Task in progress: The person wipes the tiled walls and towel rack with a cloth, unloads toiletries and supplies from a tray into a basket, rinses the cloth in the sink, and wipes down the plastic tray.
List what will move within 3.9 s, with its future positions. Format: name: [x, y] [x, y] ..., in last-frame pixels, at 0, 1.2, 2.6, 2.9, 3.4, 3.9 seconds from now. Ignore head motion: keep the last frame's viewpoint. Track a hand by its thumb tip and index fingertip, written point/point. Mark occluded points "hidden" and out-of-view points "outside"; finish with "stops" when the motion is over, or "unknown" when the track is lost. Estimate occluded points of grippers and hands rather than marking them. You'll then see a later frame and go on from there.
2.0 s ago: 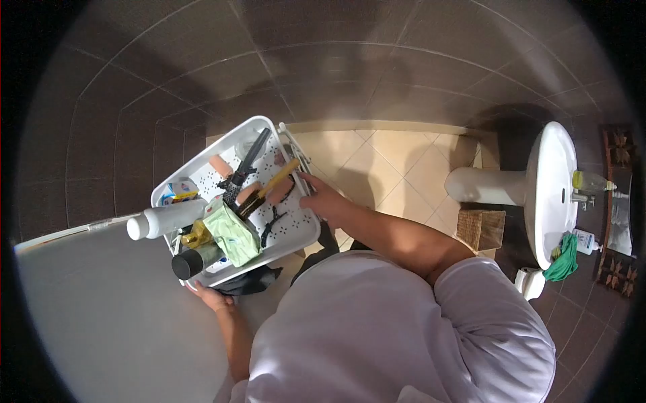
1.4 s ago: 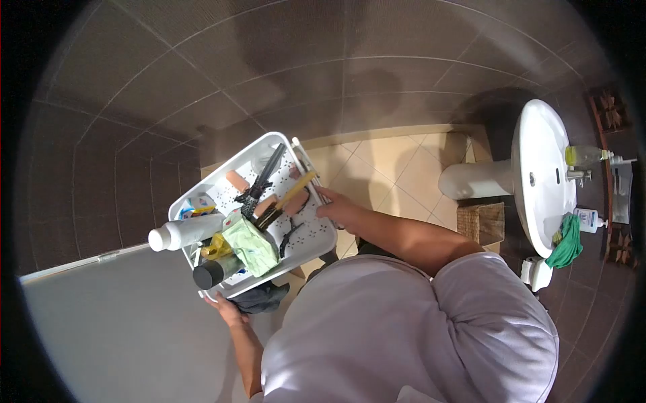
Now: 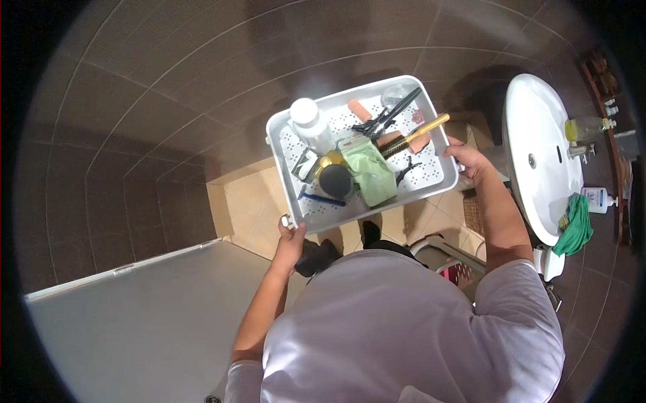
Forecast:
white tiered rolling cart with toiletries: [361, 156] [236, 166] stops
dark gray cloth: [316, 257] [248, 244] [236, 300] [219, 302] [86, 296] hidden
left hand: [304, 221]/[290, 213] [235, 209]/[238, 201] [224, 293]/[216, 287] [210, 298]/[205, 292] [65, 297]/[67, 289] unknown
right hand: [444, 151]/[434, 134] [252, 319]/[259, 265] unknown

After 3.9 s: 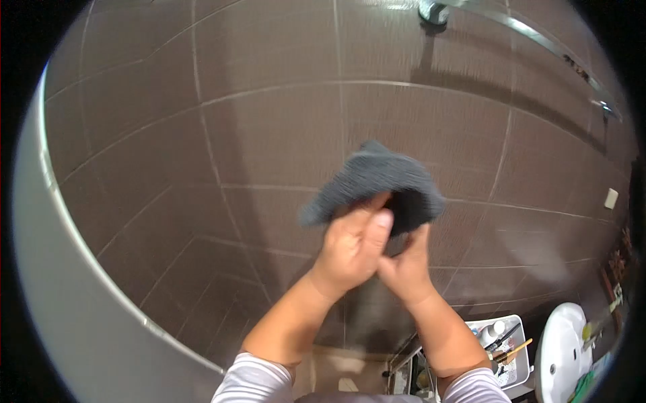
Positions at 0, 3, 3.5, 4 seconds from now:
dark gray cloth: [376, 184] [377, 157] [332, 173] [320, 251]
left hand: [383, 217]/[388, 191] [405, 195]/[406, 167] [359, 171]/[353, 158] [328, 250]/[321, 236]
right hand: [372, 238]/[404, 195] [439, 124]/[440, 98] [466, 147]/[467, 121] [463, 149]/[465, 118]

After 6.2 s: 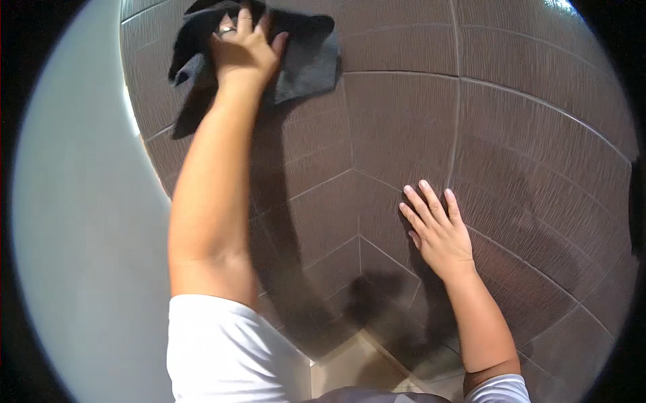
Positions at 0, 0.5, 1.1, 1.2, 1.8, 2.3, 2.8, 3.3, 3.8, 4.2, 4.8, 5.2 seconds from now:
dark gray cloth: [257, 60] [286, 178] [288, 228] [310, 273] [291, 67] [353, 281] [299, 228] [280, 237] [320, 305] [337, 329] [363, 265] [359, 331]
left hand: [282, 32]/[263, 7] [309, 174]/[303, 158] [297, 228]/[287, 207] [320, 277]/[313, 259] [334, 61]/[331, 36] [364, 279]/[370, 267] [295, 223]/[290, 211] [295, 242]/[287, 232] [326, 305]/[322, 297] [345, 325]/[345, 319] [374, 258]/[370, 244] [373, 328]/[376, 324]
right hand: [413, 230]/[407, 202] [376, 231]/[373, 199] [290, 253]/[289, 229] [309, 289]/[308, 266] [286, 65]/[294, 41] [344, 284]/[347, 268] [295, 247]/[292, 216] [292, 249]/[295, 218] [320, 315]/[319, 292] [343, 333]/[344, 322] [389, 300]/[393, 285] [416, 311]/[415, 300]

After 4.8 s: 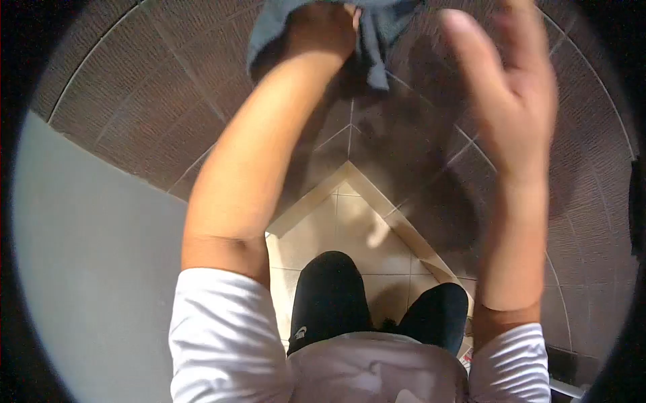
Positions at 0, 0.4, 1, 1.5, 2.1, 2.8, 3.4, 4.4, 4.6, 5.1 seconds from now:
dark gray cloth: [328, 20] [325, 191] [307, 198] [351, 42] [447, 127] [562, 118] [559, 147] [523, 186] [561, 265] [582, 251]
left hand: [356, 1]/outside [351, 186]/[355, 179] [336, 189]/[339, 183] [396, 35]/[383, 4] [465, 119]/[461, 84] [605, 147]/[605, 106] [544, 95]/[535, 52] [518, 190]/[528, 157] [552, 257]/[567, 242] [565, 248]/[577, 224]
right hand: [440, 35]/outside [456, 146]/[460, 116] [447, 135]/[439, 102] [451, 137]/[444, 102] [483, 177]/[488, 125] [542, 246]/[569, 229] [524, 146]/[563, 108] [502, 200]/[513, 181] [554, 255]/[565, 248] [579, 264]/[592, 257]

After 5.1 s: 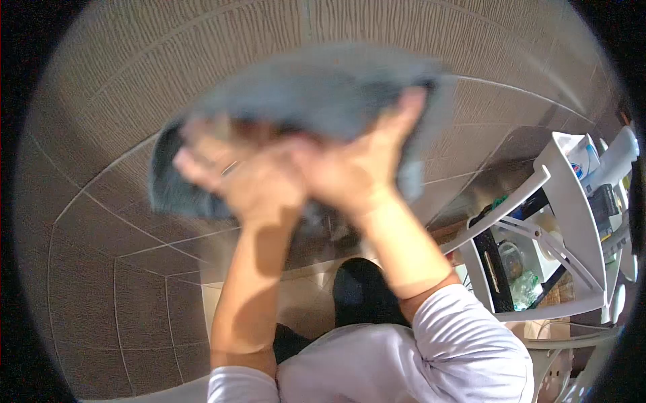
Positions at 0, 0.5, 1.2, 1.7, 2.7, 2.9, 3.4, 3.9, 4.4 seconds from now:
dark gray cloth: [308, 111] [375, 237] [214, 243] [223, 257] [236, 278] [297, 269] [210, 290] [216, 318] [223, 369]
left hand: [293, 145]/[259, 113] [394, 231]/[400, 223] [208, 247]/[190, 248] [234, 258]/[235, 249] [232, 272]/[238, 267] [281, 253]/[287, 248] [197, 270]/[200, 267] [217, 335]/[213, 325] [207, 367]/[207, 351]
right hand: [312, 130]/[335, 87] [382, 221]/[399, 212] [199, 268]/[180, 266] [206, 275]/[194, 267] [195, 253]/[174, 248] [193, 253]/[169, 245] [196, 251]/[172, 239] [192, 244]/[163, 240] [188, 259]/[166, 255]

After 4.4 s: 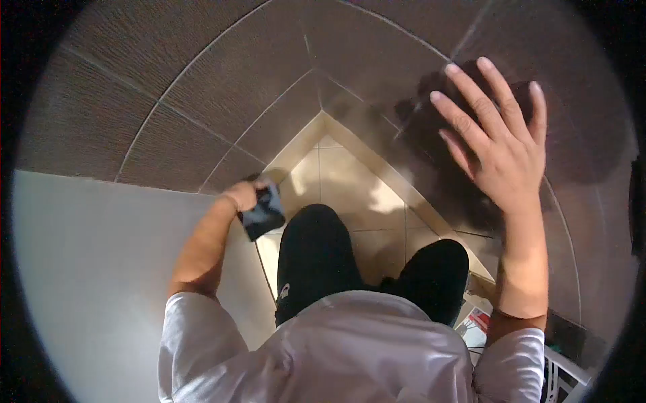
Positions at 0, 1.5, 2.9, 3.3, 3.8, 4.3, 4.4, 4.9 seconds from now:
dark gray cloth: [262, 210] [453, 244] hidden hidden hidden hidden hidden hidden
left hand: [251, 194]/[264, 179] [515, 142]/[540, 125] unknown
right hand: [462, 130]/[452, 97] [468, 235]/[475, 232] unknown

